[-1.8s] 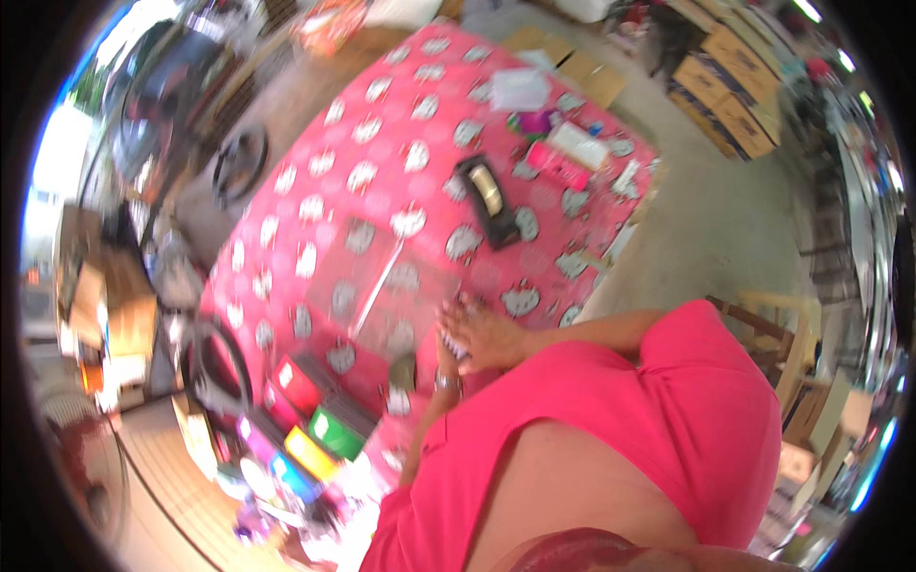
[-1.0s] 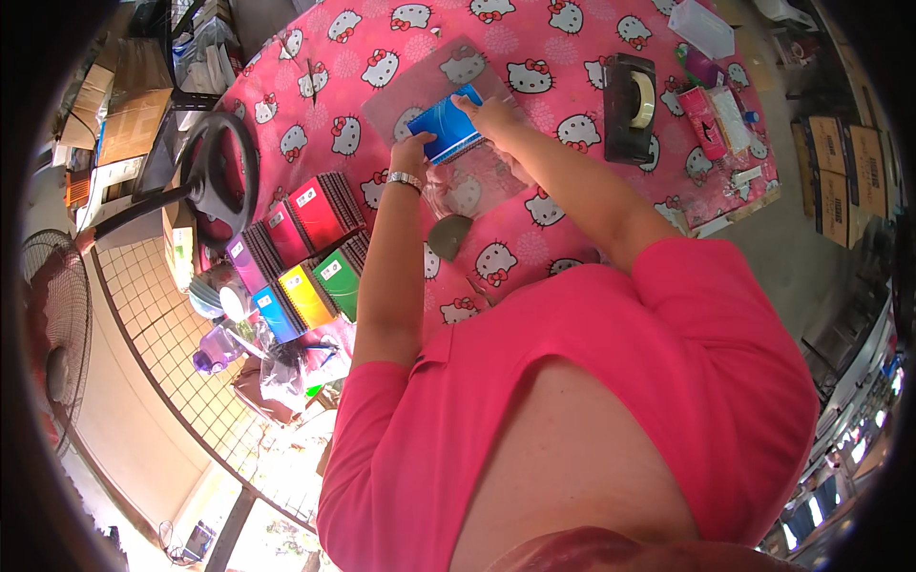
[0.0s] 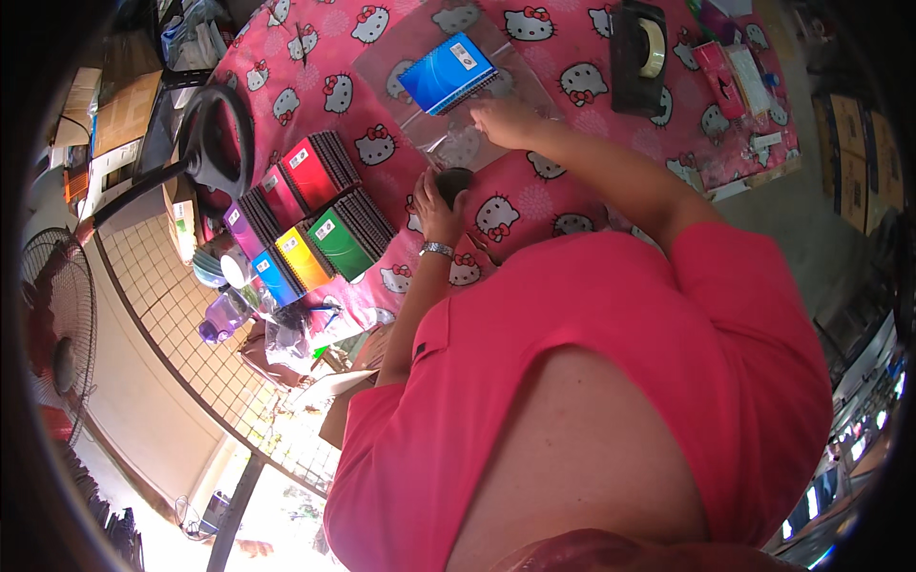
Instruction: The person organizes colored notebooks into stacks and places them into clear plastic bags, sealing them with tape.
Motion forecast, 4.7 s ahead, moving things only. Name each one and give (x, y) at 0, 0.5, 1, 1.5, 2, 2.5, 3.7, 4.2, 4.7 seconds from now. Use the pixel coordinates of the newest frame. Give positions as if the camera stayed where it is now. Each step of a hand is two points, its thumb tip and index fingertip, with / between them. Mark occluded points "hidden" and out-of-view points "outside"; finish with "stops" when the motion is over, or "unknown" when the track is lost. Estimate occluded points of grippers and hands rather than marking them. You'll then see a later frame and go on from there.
clear plastic wrapper: (469, 120) (472, 110) (470, 85) (463, 74) (448, 65) hidden hidden (465, 64) (459, 67)
left hand: (471, 192)/(428, 165) (407, 114)/(406, 111) (504, 127)/(474, 88) (502, 119)/(472, 81) (484, 108)/(472, 84) (477, 106)/(471, 84) (432, 77)/(431, 67) (437, 78)/(431, 78) (454, 94)/(437, 74)
right hand: (481, 131)/(483, 129) (488, 73)/(480, 53) (444, 36)/(426, 22) (426, 23)/(420, 13) (429, 29)/(425, 23) (424, 23)/(419, 19) (463, 115)/(456, 92) (477, 113)/(485, 79) (654, 103)/(652, 103)

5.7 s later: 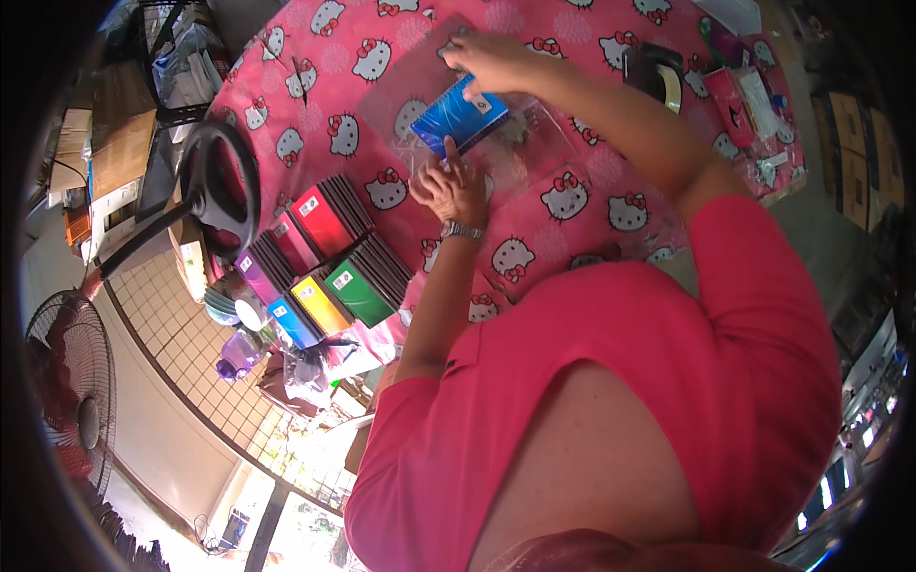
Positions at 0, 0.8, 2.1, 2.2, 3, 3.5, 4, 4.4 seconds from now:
stack of spiral notebooks with blue cover: (459, 117) (492, 181) (512, 180) (509, 183) (524, 183) (506, 189) (550, 238) (555, 234)
clear plastic wrapper: (459, 117) (492, 171) (513, 176) (510, 180) (524, 183) (506, 189) (550, 234) (555, 229)
left hand: (478, 161)/(447, 137) (464, 198)/(462, 161) (502, 193)/(496, 184) (491, 191)/(480, 187) (500, 186)/(496, 161) (493, 215)/(494, 209) (535, 253)/(515, 222) (494, 237)/(498, 212)
right hand: (469, 91)/(452, 61) (544, 171)/(520, 147) (529, 187)/(537, 180) (547, 168)/(556, 160) (509, 181)/(525, 154) (510, 204)/(482, 172) (567, 258)/(564, 199) (598, 226)/(584, 200)

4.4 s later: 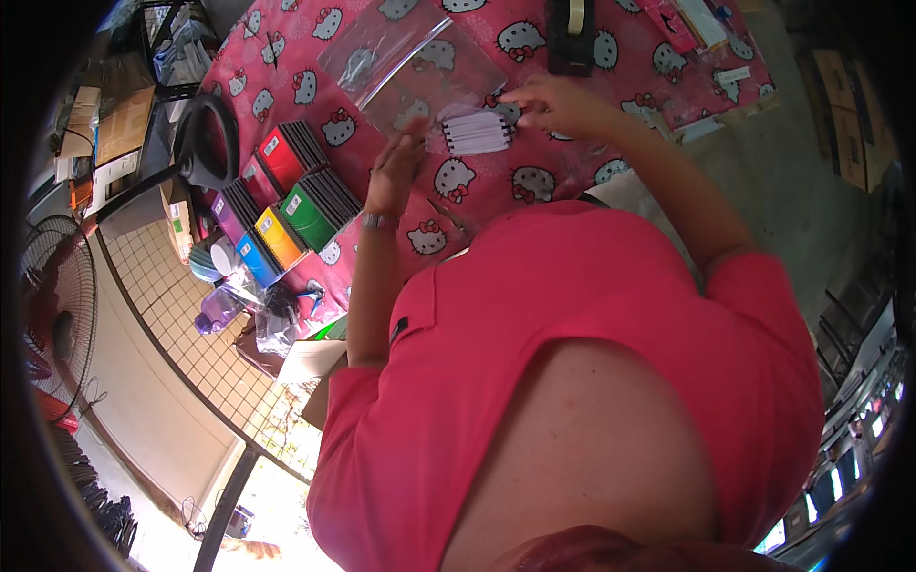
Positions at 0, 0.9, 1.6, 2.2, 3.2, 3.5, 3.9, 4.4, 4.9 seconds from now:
stack of spiral notebooks with blue cover: (477, 133) (480, 144) (482, 137) (479, 140) (354, 220) (344, 398) hidden hidden hidden
clear plastic wrapper: (477, 129) (480, 140) (481, 135) (478, 139) (352, 224) (344, 398) hidden hidden hidden
left hand: (416, 141)/(425, 124) (458, 156)/(468, 134) (470, 141)/(456, 119) (462, 140)/(458, 127) (410, 218)/(332, 228) (345, 400)/(347, 416) (393, 327)/(404, 328) (226, 232)/(220, 233) (217, 237)/(224, 227)
right hand: (520, 121)/(504, 99) (501, 142)/(490, 132) (504, 98)/(501, 66) (583, 88)/(581, 88) (382, 208)/(359, 188) (338, 277)/(326, 273) (335, 147)/(335, 145) (261, 168)/(269, 144) (206, 213)/(205, 194)

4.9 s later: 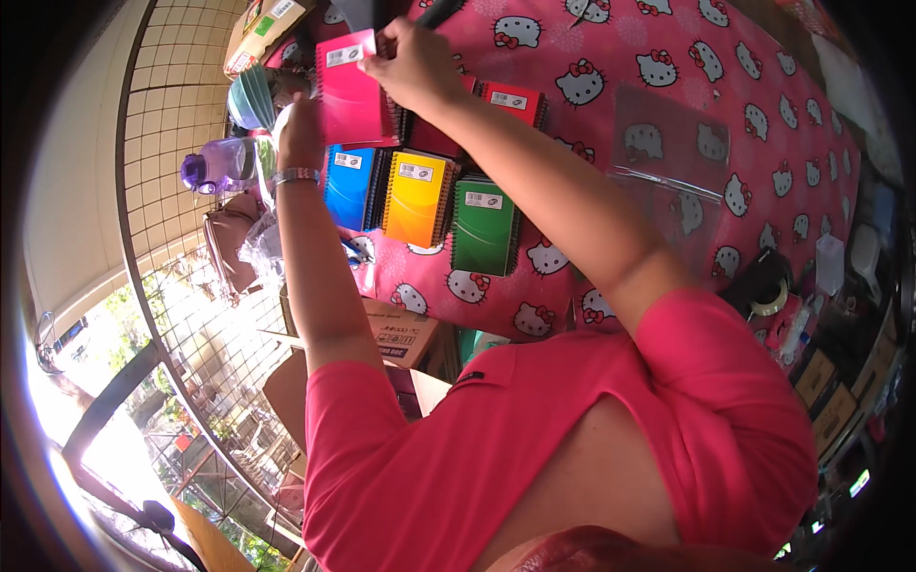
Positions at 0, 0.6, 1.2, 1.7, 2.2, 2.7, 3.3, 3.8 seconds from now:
stack of assorted colored spiral notebooks: (353, 90) (336, 148) (452, 297) (465, 309) (468, 289) (428, 311) (476, 308) (679, 274)
left hand: (318, 95)/(333, 89) (293, 146)/(313, 134) (416, 309)/(428, 278) (434, 310)/(447, 290) (440, 304)/(460, 277) (374, 341)/(397, 289) (381, 317)/(440, 259) (677, 282)/(684, 255)
right hand: (359, 65)/(382, 43) (336, 140)/(347, 82) (443, 192)/(448, 110) (456, 218)/(441, 210) (418, 158)/(429, 133) (361, 238)/(338, 216) (437, 272)/(413, 282) (669, 292)/(726, 245)

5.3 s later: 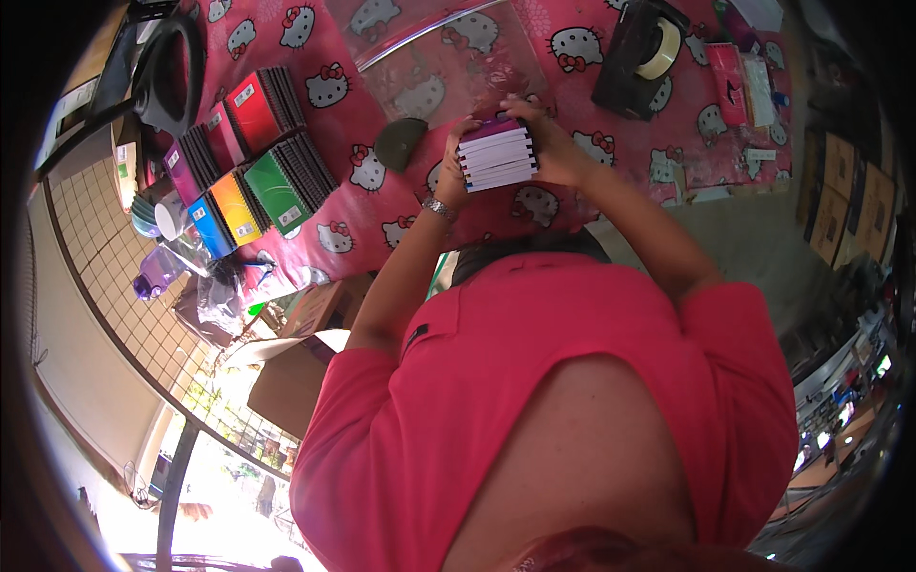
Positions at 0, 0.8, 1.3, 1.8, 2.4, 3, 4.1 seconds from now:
stack of assorted colored spiral notebooks: (497, 154) (567, 148) (570, 150) (568, 146) (622, 149) (490, 60) (495, 57)
clear plastic wrapper: (452, 69) (443, 63) (451, 58) (366, 47) (477, 69) (493, 90) (507, 92)
left hand: (501, 172)/(484, 128) (515, 78)/(508, 61) (498, 71)/(500, 63) (253, 31)/(286, 15) (490, 136)/(487, 100) (478, 168)/(480, 148) (477, 144)/(464, 136)
right hand: (509, 170)/(510, 110) (561, 171)/(589, 128) (562, 170)/(590, 130) (554, 167)/(584, 127) (637, 150)/(662, 128) (506, 31)/(520, 63) (512, 139)/(511, 125)

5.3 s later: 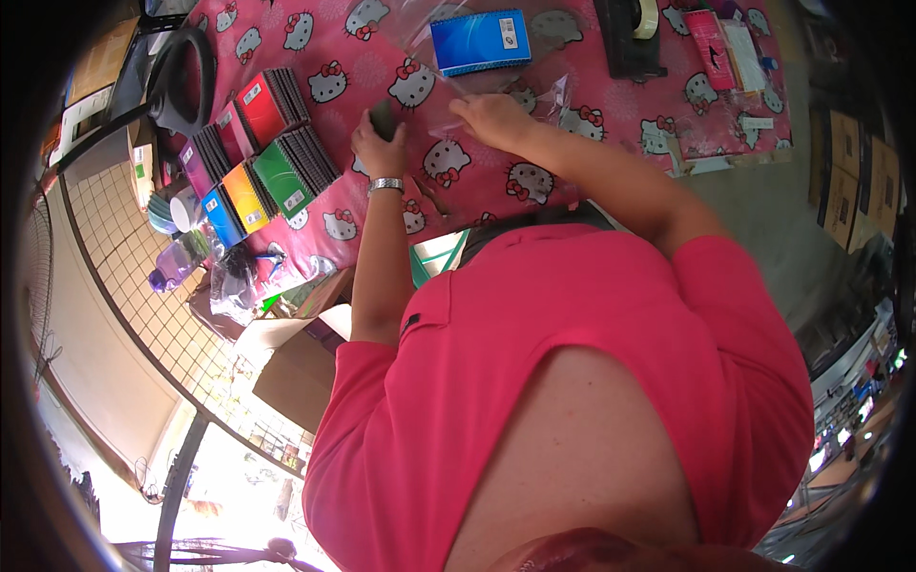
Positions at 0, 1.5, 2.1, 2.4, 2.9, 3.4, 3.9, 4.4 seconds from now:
stack of assorted colored spiral notebooks: (481, 43) (486, 45) (490, 55) (497, 56) (491, 55) (485, 50) (478, 59) (486, 60)
clear plastic wrapper: (494, 83) (489, 56) (488, 55) (492, 45) (488, 44) (488, 42) (473, 57) (485, 49)
dark gray stone weight: (384, 120) (439, 148) stops
left hand: (405, 123)/(363, 109) (519, 107)/(499, 61) (517, 111)/(495, 68) (516, 118)/(498, 74) (513, 119)/(501, 71) (476, 76)/(469, 51) outside (480, 65)/(475, 38)
right hand: (459, 121)/(463, 113) (469, 13)/(453, 1) (448, 15)/(455, 20) outside outside (494, 53)/(490, 51) (487, 69)/(487, 72) (514, 44)/(510, 32)

